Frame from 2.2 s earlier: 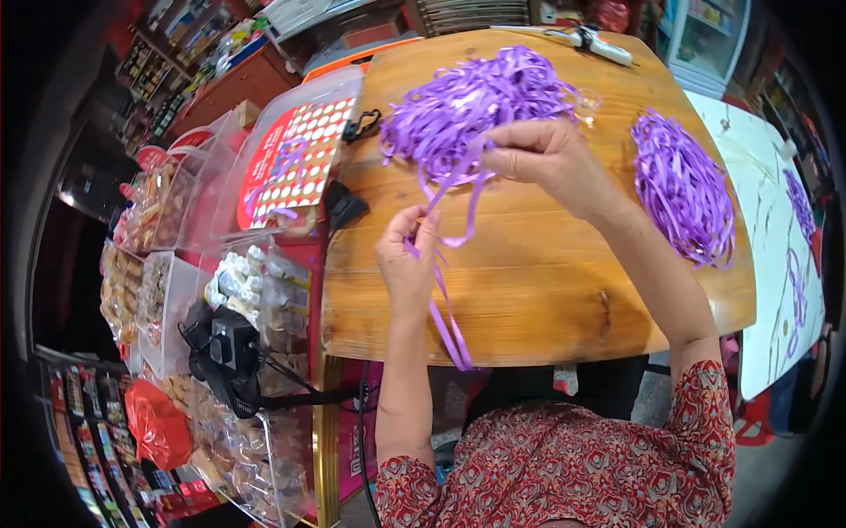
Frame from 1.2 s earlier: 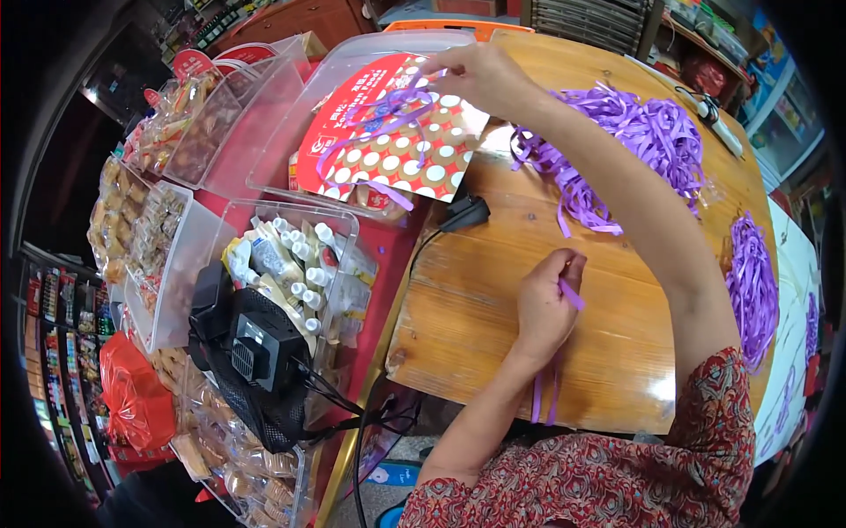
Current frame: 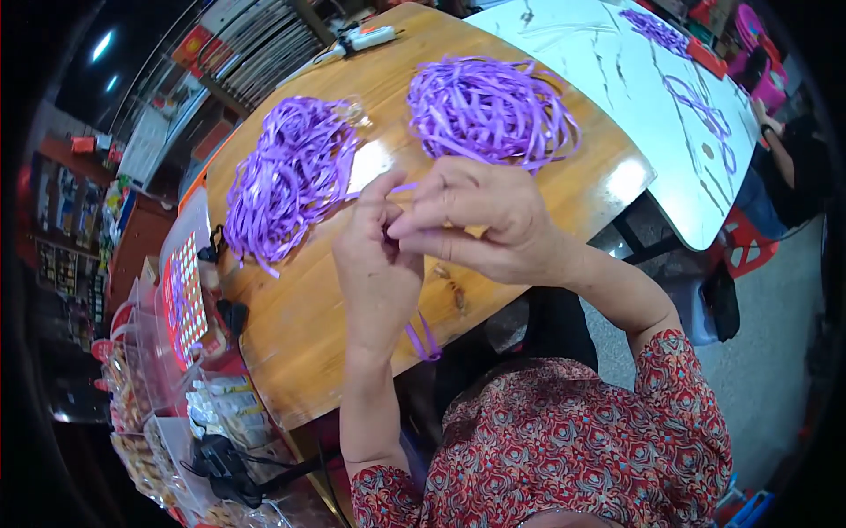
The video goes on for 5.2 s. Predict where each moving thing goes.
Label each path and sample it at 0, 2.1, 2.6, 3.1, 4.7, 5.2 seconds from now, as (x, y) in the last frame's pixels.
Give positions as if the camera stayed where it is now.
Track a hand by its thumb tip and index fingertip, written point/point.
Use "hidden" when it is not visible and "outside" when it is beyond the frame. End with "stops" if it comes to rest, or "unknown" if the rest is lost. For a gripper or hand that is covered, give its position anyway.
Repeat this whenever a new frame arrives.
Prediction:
purple ribbon strip: (423, 341) hidden (284, 318) stops
long purple ribbon strip: hidden hidden (358, 279) (400, 252) (344, 240) (350, 238)
thin metal threading needle: hidden hidden hidden (367, 184) (405, 210) (400, 203)

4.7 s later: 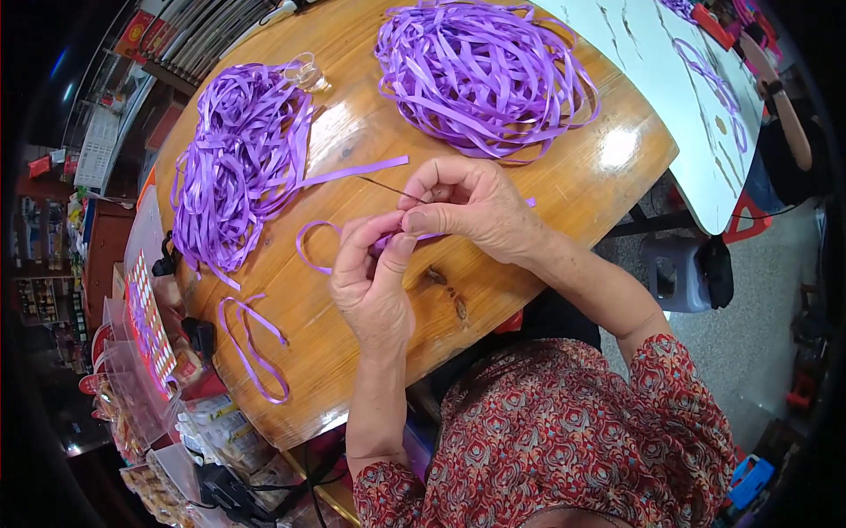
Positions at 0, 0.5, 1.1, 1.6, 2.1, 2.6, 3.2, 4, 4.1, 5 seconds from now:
long purple ribbon strip: (317, 244) (326, 241) (332, 244) (337, 237) (349, 230) (346, 227) (361, 225) (374, 223) stops
thin metal threading needle: (400, 193) (391, 181) (463, 186) (504, 177) (541, 169) (559, 170) (554, 178) (514, 246) (512, 249) (502, 240)
small purple bead: (381, 243) (395, 234) (418, 220) (427, 236) (486, 205) (504, 208) (493, 228) (455, 226) stops
left hand: (412, 239)/(398, 218) (389, 229)/(388, 216) (392, 227)/(420, 212) (404, 245)/(417, 225) (404, 234)/(436, 228) (461, 237)/(450, 219) (489, 237)/(476, 213) (442, 230)/(453, 210) (442, 235)/(453, 214) (445, 236)/(455, 220)
right hand: (409, 222)/(408, 205) (397, 218)/(389, 203) (483, 200)/(455, 182) (475, 242)/(456, 207) (494, 204)/(483, 184) (522, 211)/(507, 188) (511, 232)/(502, 209) (527, 256)/(511, 203) (525, 256)/(509, 205) (527, 254)/(504, 218)

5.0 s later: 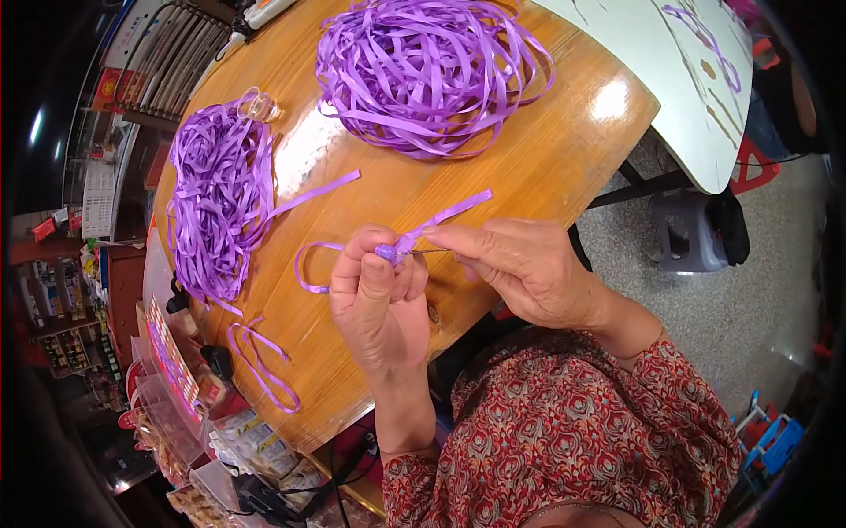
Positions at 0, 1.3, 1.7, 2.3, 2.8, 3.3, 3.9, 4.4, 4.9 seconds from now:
long purple ribbon strip: (304, 261) (311, 254) (325, 247) (325, 246) (328, 244) (323, 246) (326, 243) (326, 243) (332, 238)
thin metal threading needle: (436, 251) hidden hidden (479, 215) (479, 209) (470, 210) (470, 216) (471, 221) (473, 226)
small purple bead: (385, 252) (447, 243) (476, 231) (490, 219) (490, 215) (481, 215) (481, 220) (482, 223) (485, 228)
left hand: (367, 262)/(382, 240) (436, 249)/(426, 235) (447, 243)/(436, 208) (440, 222)/(443, 210) (438, 217)/(442, 209) (424, 217)/(432, 208) (424, 215)/(435, 211) (433, 215)/(441, 210) (435, 218)/(452, 212)
right hand: (470, 258)/(432, 229) (475, 259)/(460, 218) (499, 240)/(486, 218) (510, 223)/(497, 204) (509, 221)/(487, 204) (501, 224)/(479, 204) (502, 230)/(481, 207) stops

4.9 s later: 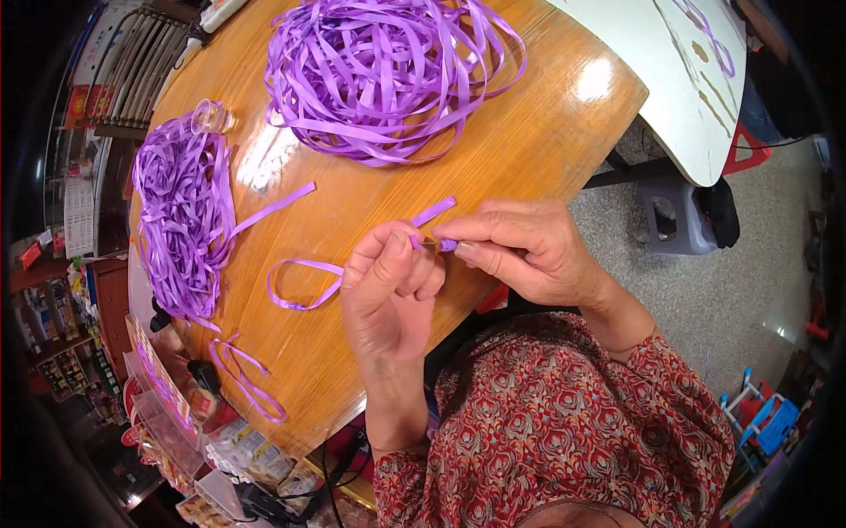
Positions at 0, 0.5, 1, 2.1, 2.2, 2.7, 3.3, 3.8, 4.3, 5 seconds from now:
thin metal threading needle: (435, 244) (435, 250) hidden (437, 239) (436, 239) (424, 246) (430, 258) (420, 257) (424, 255) (432, 262)
small purple bead: (448, 246) (447, 251) (454, 242) (450, 241) (450, 243) (446, 251) (446, 262) (434, 258) (439, 256) (448, 263)
left hand: (392, 238)/(411, 229) (403, 245)/(418, 227) (414, 238)/(426, 220) (422, 251)/(410, 239) (422, 255)/(411, 247) (392, 255)/(385, 247) (395, 266)/(384, 256) (393, 268)/(386, 260) (395, 267)/(388, 256) (401, 267)/(397, 265)
right hand: (465, 252)/(443, 229) (466, 256)/(432, 228) (470, 248)/(438, 227) (470, 246)/(439, 227) (471, 248)/(440, 229) (466, 260)/(436, 240) (460, 264)/(431, 247) (457, 263)/(420, 238) (468, 262)/(421, 236) (468, 270)/(424, 235)

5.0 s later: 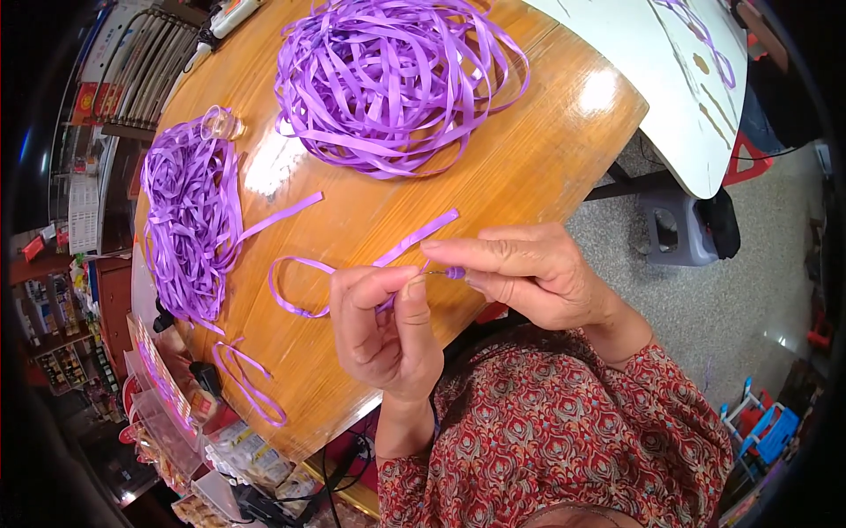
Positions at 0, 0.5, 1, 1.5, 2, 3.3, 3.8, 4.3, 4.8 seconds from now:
long purple ribbon strip: (286, 263) (285, 261) (285, 260) (285, 258) (284, 253) (289, 252) (297, 259) (300, 262) (305, 261)
small purple bead: (455, 273) (453, 273) (450, 272) hidden hidden hidden hidden hidden (489, 296)
right hand: (474, 280)/(433, 245) (472, 277)/(433, 254) (469, 276)/(429, 253) (470, 274)/(429, 255) (468, 268)/(429, 247) (480, 276)/(446, 270) (491, 289)/(462, 282) (495, 293)/(473, 289) (500, 294)/(479, 295)

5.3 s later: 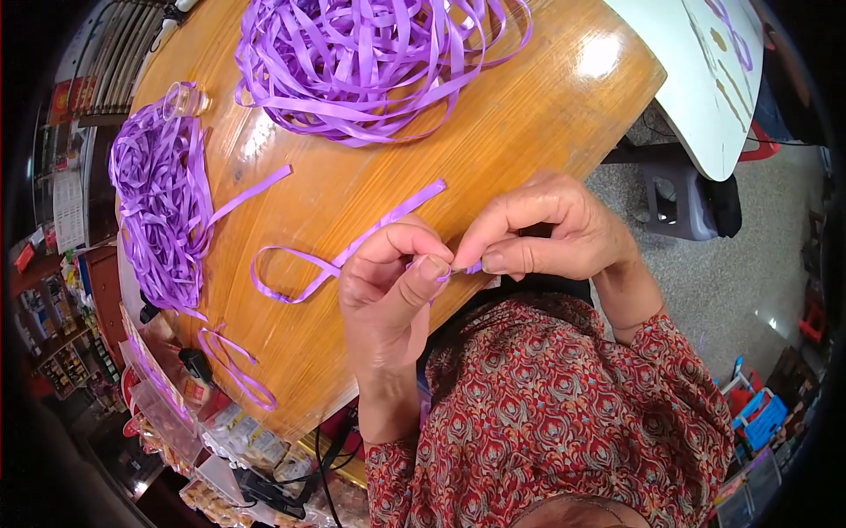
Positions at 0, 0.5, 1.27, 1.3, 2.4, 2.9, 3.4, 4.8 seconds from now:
thin metal threading needle: (461, 271) (448, 254) (447, 246) (446, 246) (434, 264) (426, 263) (441, 255) (449, 269)
small purple bead: (475, 268) (462, 255) (440, 247) (439, 248) (426, 261) (412, 260) (429, 256) (435, 273)
left hand: (441, 266)/(441, 252) (434, 258)/(427, 243) (416, 254)/(408, 239) (416, 255)/(407, 240) (389, 261)/(391, 237) (382, 264)/(379, 248) (414, 270)/(397, 239) (440, 281)/(407, 255)
right hand: (491, 267)/(470, 266) (478, 253)/(458, 247) (465, 251)/(440, 235) (464, 252)/(439, 235) (458, 267)/(416, 239) (468, 289)/(415, 233) (468, 260)/(443, 235) (483, 267)/(476, 259)

